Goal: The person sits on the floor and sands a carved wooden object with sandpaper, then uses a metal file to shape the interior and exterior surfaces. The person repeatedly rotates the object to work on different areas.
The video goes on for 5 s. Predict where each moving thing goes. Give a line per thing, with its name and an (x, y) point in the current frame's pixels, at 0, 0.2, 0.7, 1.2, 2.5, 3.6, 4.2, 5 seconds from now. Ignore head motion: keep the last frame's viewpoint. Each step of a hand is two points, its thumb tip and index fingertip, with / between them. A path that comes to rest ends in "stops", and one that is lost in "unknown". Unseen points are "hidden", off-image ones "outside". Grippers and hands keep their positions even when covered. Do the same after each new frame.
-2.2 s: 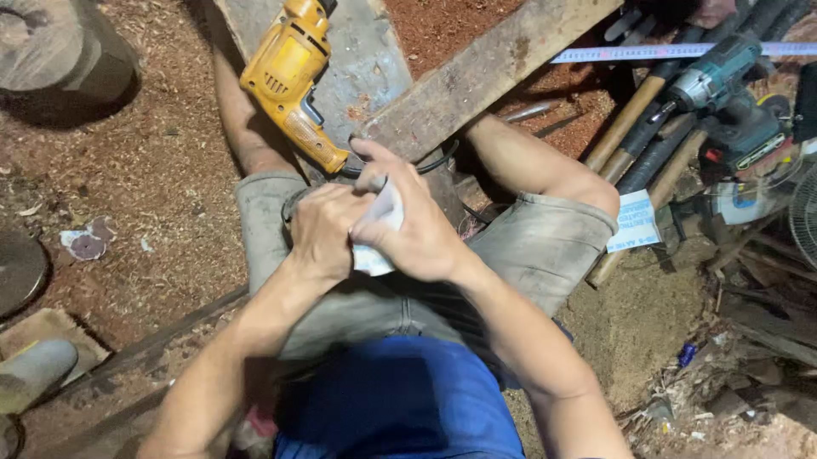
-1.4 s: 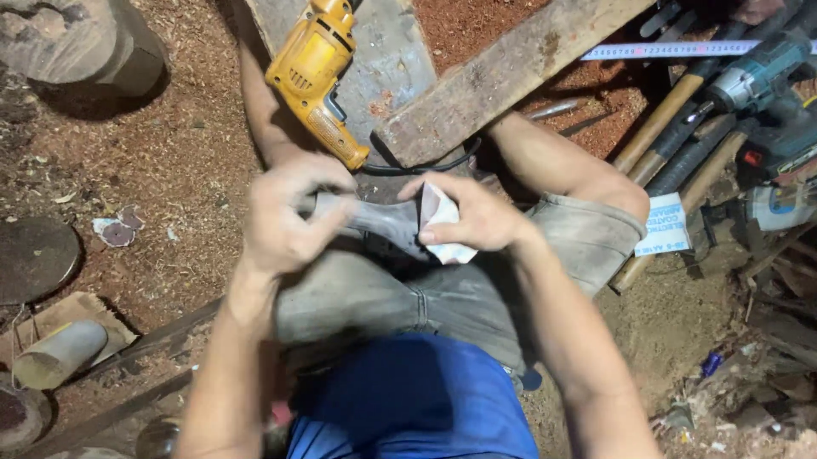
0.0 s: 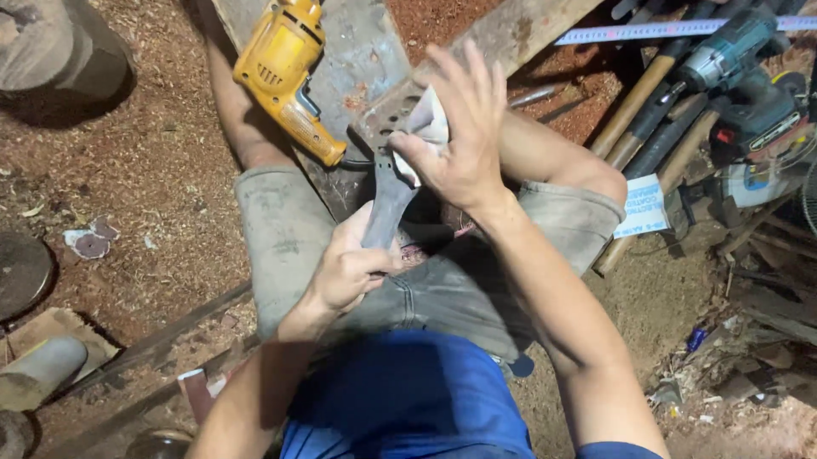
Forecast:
gray carved wooden piece with perforated bulb: (393, 185) (389, 208) (407, 170) (404, 244) (371, 181) (368, 166) (369, 182) (369, 172)
folded sheet of sandpaper: (425, 128) (400, 176) (460, 177) (397, 219) (385, 133) (396, 121) (335, 213) (376, 133)
left hand: (396, 257)/(401, 222) (386, 264)/(402, 225) (420, 260)/(421, 205) (380, 267)/(383, 171) (382, 225)/(338, 181) (363, 227)/(336, 180) (368, 222)/(343, 179) (362, 230)/(350, 195)
right hand: (387, 162)/(410, 89) (378, 181)/(400, 104) (476, 129)/(421, 111) (377, 222)/(372, 196) (374, 139)/(374, 131) (402, 101)/(409, 81) (330, 173)/(342, 166) (370, 108)/(369, 91)

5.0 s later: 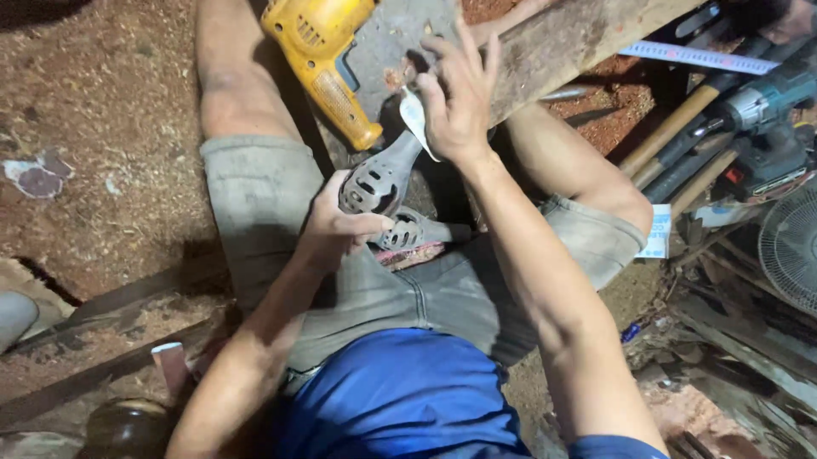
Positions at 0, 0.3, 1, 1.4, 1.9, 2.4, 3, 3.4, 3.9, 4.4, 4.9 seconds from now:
gray carved wooden piece with perforated bulb: (398, 158) (400, 147) (403, 163) (398, 172) (382, 180) (396, 154) (381, 183) (390, 161) (393, 170) (398, 158) (382, 166)
folded sheet of sandpaper: (416, 117) (414, 103) (413, 118) (400, 140) (371, 165) (405, 111) (371, 154) (364, 183) (398, 130) (419, 113) (353, 181)
left hand: (384, 224)/(371, 178) (402, 215)/(349, 144) (399, 224)/(366, 164) (393, 220)/(366, 163) (394, 222)/(375, 187) (395, 217)/(373, 173) (394, 205)/(358, 154) (393, 219)/(356, 158) (396, 217)/(367, 170) (391, 213)/(344, 153) (391, 207)/(352, 157)
right hand: (416, 88)/(417, 67) (418, 66)/(427, 63) (414, 102)/(410, 100) (400, 100)/(406, 101) (380, 135)/(384, 121) (409, 80)/(412, 81) (374, 128)/(373, 100) (360, 163)/(353, 142) (397, 122)/(398, 113) (420, 93)/(420, 86) (364, 153)/(366, 129)

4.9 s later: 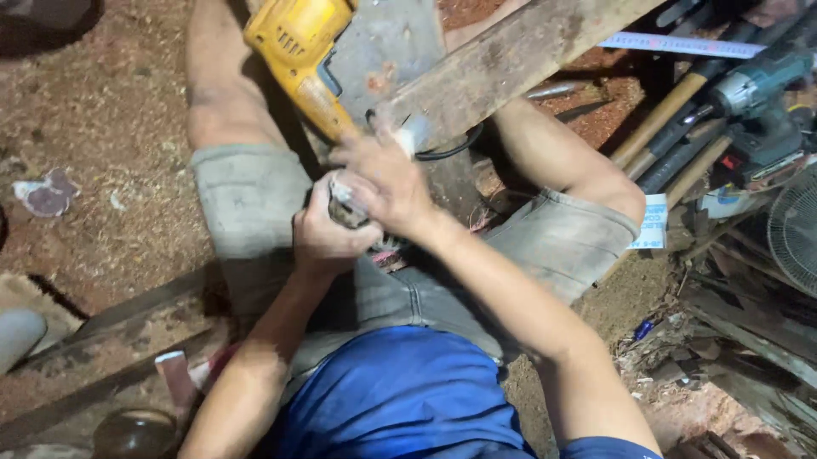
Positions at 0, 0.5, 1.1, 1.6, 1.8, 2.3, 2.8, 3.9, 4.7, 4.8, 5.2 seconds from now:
gray carved wooden piece with perforated bulb: (373, 176) (380, 172) (377, 173) (372, 163) (368, 177) (374, 176) (379, 165) (369, 165) (364, 197) (394, 164) (440, 161)
folded sheet of sandpaper: (345, 191) (402, 118) (398, 123) (339, 197) (369, 149) (387, 139) (445, 97) (407, 157) (354, 178) (407, 105) (472, 194)
left hand: (382, 215)/(343, 169) (379, 225)/(345, 182) (364, 222)/(354, 199) (372, 208)/(340, 163) (380, 204)/(339, 158) (374, 222)/(341, 180) (367, 210)/(350, 182) (336, 181)/(338, 162) (341, 193)/(348, 176) (342, 191)/(358, 181) (370, 201)/(419, 174)
right hand: (354, 164)/(355, 141) (383, 123)/(386, 106) (392, 110)/(397, 104) (332, 180)/(333, 169) (369, 143)/(367, 128) (386, 129)/(386, 114) (450, 68)/(451, 62) (422, 123)/(426, 118) (353, 153)/(374, 149) (407, 92)/(414, 74) (501, 161)/(463, 149)

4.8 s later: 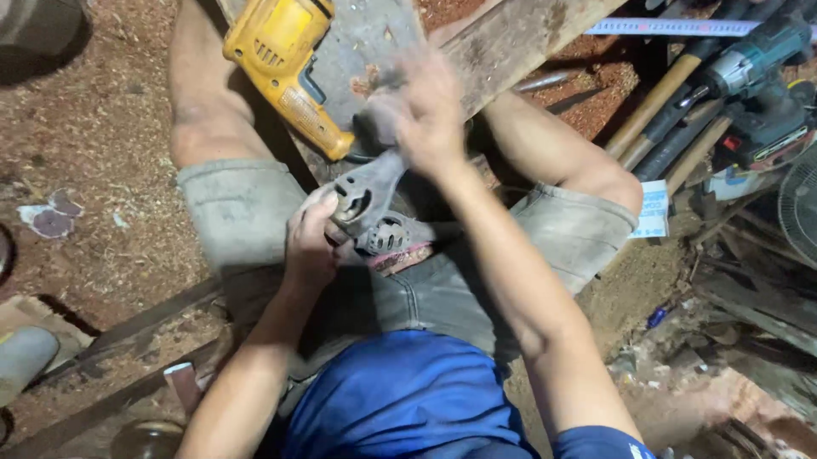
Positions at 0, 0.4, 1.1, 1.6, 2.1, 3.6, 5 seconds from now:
gray carved wooden piece with perforated bulb: (380, 175) (420, 168) (387, 191) (394, 175) (391, 196) (388, 175) (393, 183)
folded sheet of sandpaper: (387, 117) (456, 198) (513, 120) (402, 102) (372, 172) (404, 106) (408, 123)
left hand: (331, 204)/(347, 194) (353, 212)/(400, 182) (384, 227)/(370, 190) (397, 221)/(380, 172) (391, 221)/(385, 185) (381, 228)/(395, 178) (387, 236)/(411, 217)
right hand: (385, 105)/(391, 88) (480, 164)/(443, 155) (489, 93)/(503, 82) (385, 116)/(396, 73) (379, 150)/(378, 142) (382, 113)/(375, 105) (393, 135)/(386, 127)

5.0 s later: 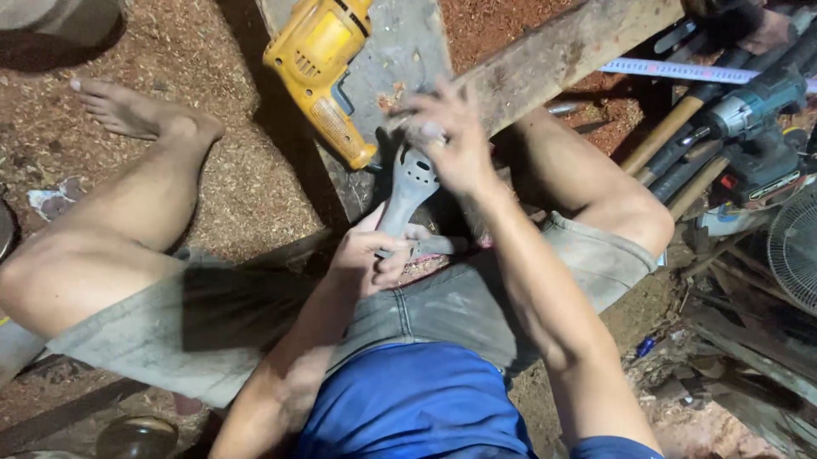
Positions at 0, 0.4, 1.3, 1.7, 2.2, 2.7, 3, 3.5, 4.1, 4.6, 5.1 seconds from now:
gray carved wooden piece with perforated bulb: (408, 189) (405, 189) (415, 176) (404, 192) (404, 191) (395, 211) (394, 212) (406, 192) (417, 192) (401, 214) (409, 203)
folded sheet of sandpaper: (428, 131) (372, 214) (495, 117) (409, 149) (412, 159) (388, 201) (379, 206) (428, 137) (445, 127) (394, 191) (440, 137)
left hand: (398, 242)/(423, 224) (383, 242)/(389, 231) (405, 234)/(396, 168) (400, 240)/(390, 182) (407, 241)/(388, 188) (400, 248)/(415, 195) (396, 239)/(409, 199) (395, 246)/(414, 200) (405, 240)/(395, 182) (400, 240)/(399, 217) (409, 240)/(397, 183)
right hand: (412, 141)/(405, 133) (382, 183)/(372, 176) (489, 81)/(487, 62) (401, 146)/(392, 138) (412, 144)/(406, 134) (380, 195)/(380, 187) (373, 200)/(371, 190) (425, 132)/(418, 128) (429, 131)/(429, 130) (385, 189)/(388, 175) (421, 139)/(422, 136)

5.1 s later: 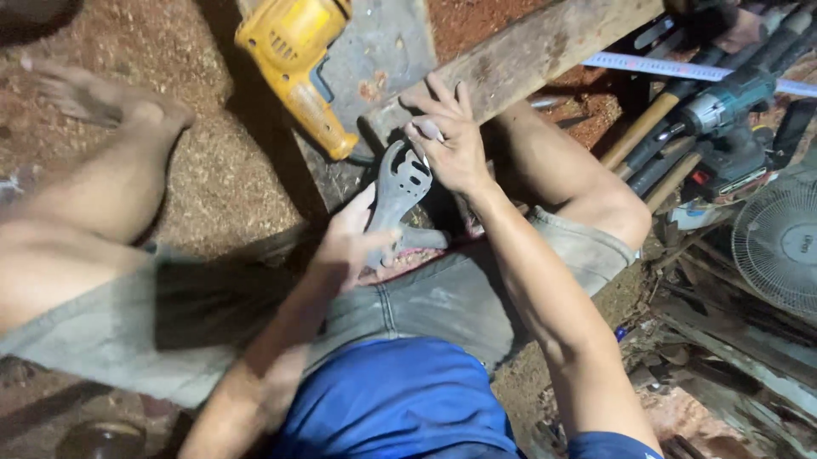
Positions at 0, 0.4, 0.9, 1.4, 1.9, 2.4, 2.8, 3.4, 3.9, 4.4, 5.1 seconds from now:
gray carved wooden piece with perforated bulb: (394, 198) (395, 191) (380, 210) (403, 203) (423, 255) (406, 223) (483, 331) (509, 358) (442, 193) (435, 229) (445, 230)
folded sheet of sandpaper: (428, 131) (419, 129) (363, 211) (450, 118) (499, 204) (477, 201) (577, 282) (602, 314) (531, 182) (515, 196) (530, 182)
left hand: (394, 236)/(382, 177) (392, 240)/(390, 169) (388, 236)/(386, 217) (380, 248)/(383, 179) (410, 310)/(434, 281) (400, 248)/(383, 220) (433, 400)/(454, 371) (446, 420)/(460, 390) (405, 221)/(400, 188) (444, 283)/(440, 271) (465, 294)/(467, 278)
right hand: (409, 132)/(409, 129) (407, 130)/(401, 113) (357, 208)/(360, 198) (442, 118)/(430, 112) (551, 201)/(421, 120) (449, 201)/(445, 149) (582, 367)/(529, 280) (524, 280)/(514, 134) (553, 166)/(559, 88) (556, 214)/(447, 178) (546, 200)/(511, 90)

